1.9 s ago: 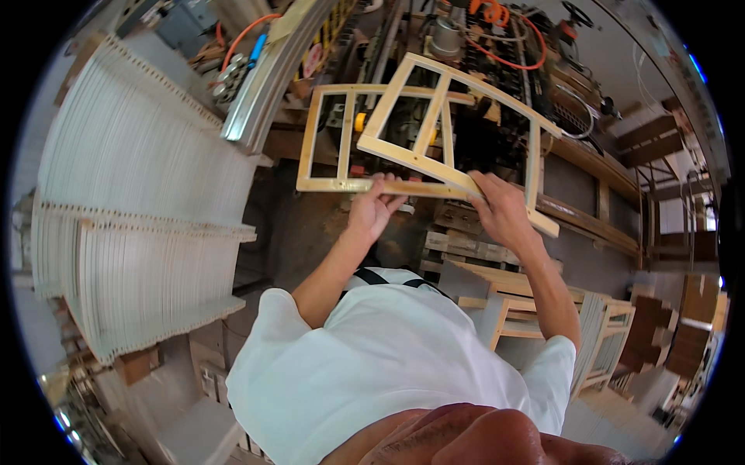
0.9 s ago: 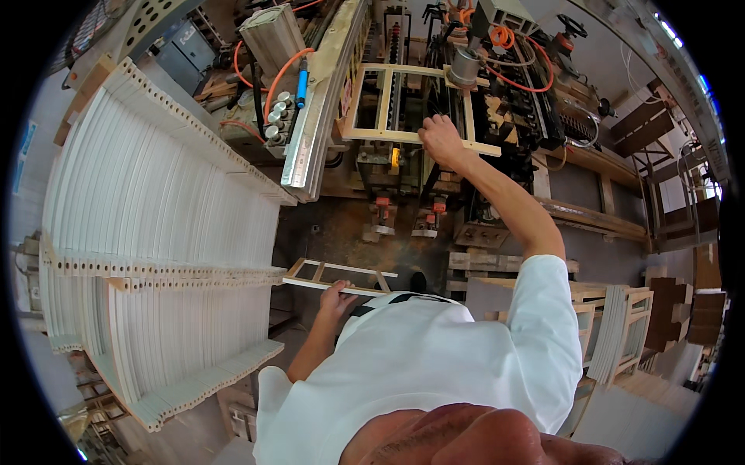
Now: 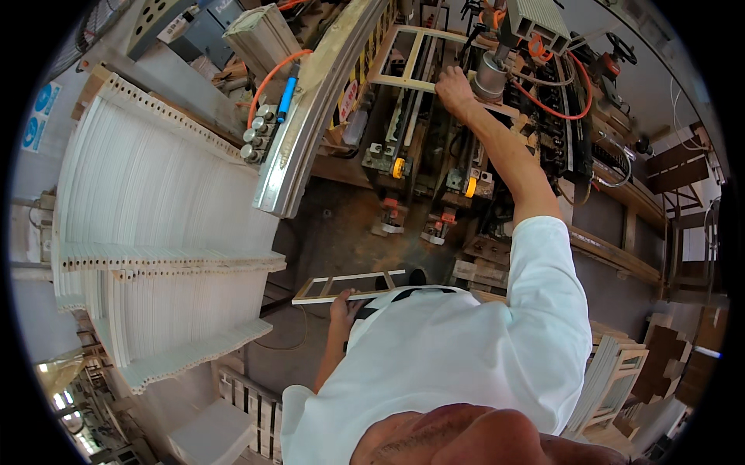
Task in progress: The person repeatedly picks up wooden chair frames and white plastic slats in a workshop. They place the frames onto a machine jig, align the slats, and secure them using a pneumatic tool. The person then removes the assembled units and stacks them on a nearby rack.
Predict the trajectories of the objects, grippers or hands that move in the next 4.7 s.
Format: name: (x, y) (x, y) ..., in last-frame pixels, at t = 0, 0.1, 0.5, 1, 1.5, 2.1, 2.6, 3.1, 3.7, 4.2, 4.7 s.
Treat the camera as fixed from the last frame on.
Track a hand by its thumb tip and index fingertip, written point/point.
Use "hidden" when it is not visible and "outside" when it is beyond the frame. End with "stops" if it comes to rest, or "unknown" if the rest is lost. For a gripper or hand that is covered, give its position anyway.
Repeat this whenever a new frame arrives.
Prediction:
wooden chair frame: (349, 287) (353, 290) (354, 283) (336, 272) (292, 283) (150, 464) (105, 329) (109, 320) stops
wooden chair frame: hidden hidden hidden hidden hidden hidden hidden hidden hidden (555, 387) (574, 315)
left hand: (349, 290)/(351, 290) (351, 292)/(353, 291) (358, 288)/(360, 286) (355, 287)/(352, 283) (328, 334)/(318, 323) (138, 449)/(127, 431) (83, 321)/(92, 316) (191, 350)/(193, 353) (345, 311)/(347, 310) (384, 253)/(389, 253) (434, 94)/(434, 102)
right hand: (446, 91)/(446, 89) (445, 91)/(445, 89) (447, 87)/(447, 87) (445, 85)/(445, 84) (444, 81)/(445, 81) (444, 82)/(448, 65) (418, 188)/(423, 175) (500, 313)/(520, 298) (491, 404)/(505, 399) (522, 414)/(532, 410) (532, 385)/(546, 377)

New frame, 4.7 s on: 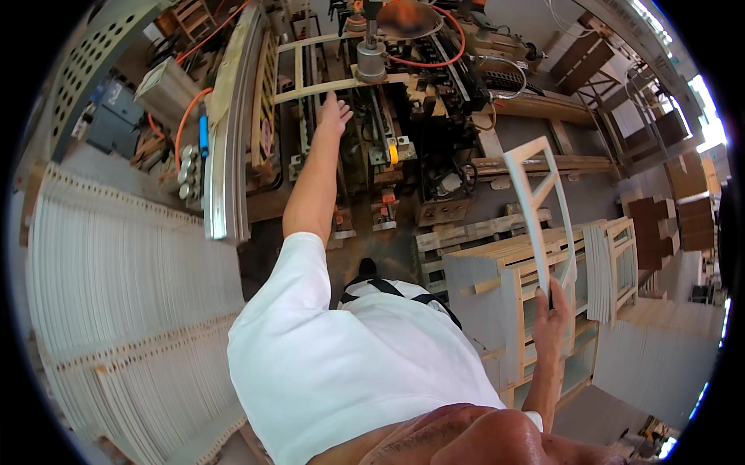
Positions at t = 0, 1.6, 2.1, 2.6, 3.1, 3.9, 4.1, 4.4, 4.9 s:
wooden chair frame: (328, 63) (358, 199) (319, 280) (318, 296) (324, 300) (331, 294) (321, 296) (316, 292) (293, 295)
wooden chair frame: (542, 215) (383, 149) (333, 121) (329, 110) (325, 77) (318, 68) (318, 65) (321, 67) (325, 62)
left hand: (333, 92)/(336, 100) (358, 236)/(360, 234) (321, 286)/(324, 285) (314, 298)/(315, 298) (319, 301)/(320, 301) (331, 298)/(334, 296) (332, 293)/(334, 291) (334, 287)/(336, 285) (337, 305)/(334, 303)
right hand: (541, 294)/(550, 281) (435, 199)/(428, 181) (377, 156)/(370, 146) (363, 143)/(359, 138) (349, 99)/(349, 98) (339, 85)/(340, 84) (342, 79)/(339, 75) (341, 79)/(340, 74) (338, 84)/(340, 71)

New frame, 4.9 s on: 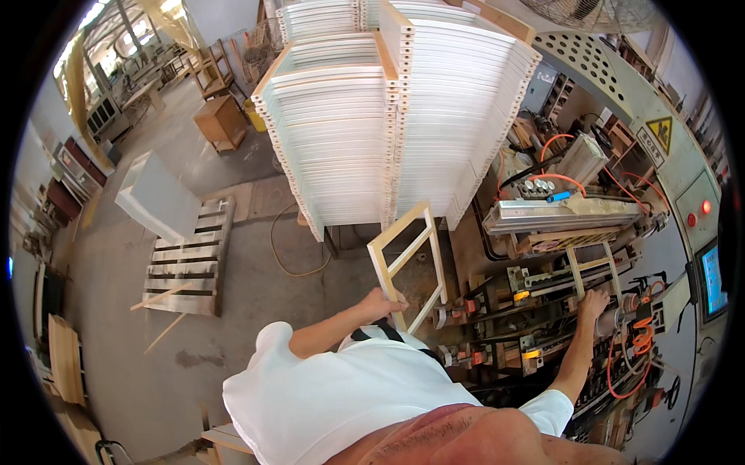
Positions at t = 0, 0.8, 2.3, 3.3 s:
wooden chair frame: (410, 267) (281, 45) (325, 59) (325, 59)
left hand: (403, 306)/(404, 303) (212, 63)/(227, 57) (360, 300)/(359, 301) (420, 338)/(420, 340)
right hand: (580, 298)/(590, 297) (560, 266)/(567, 263) (409, 461)/outside outside

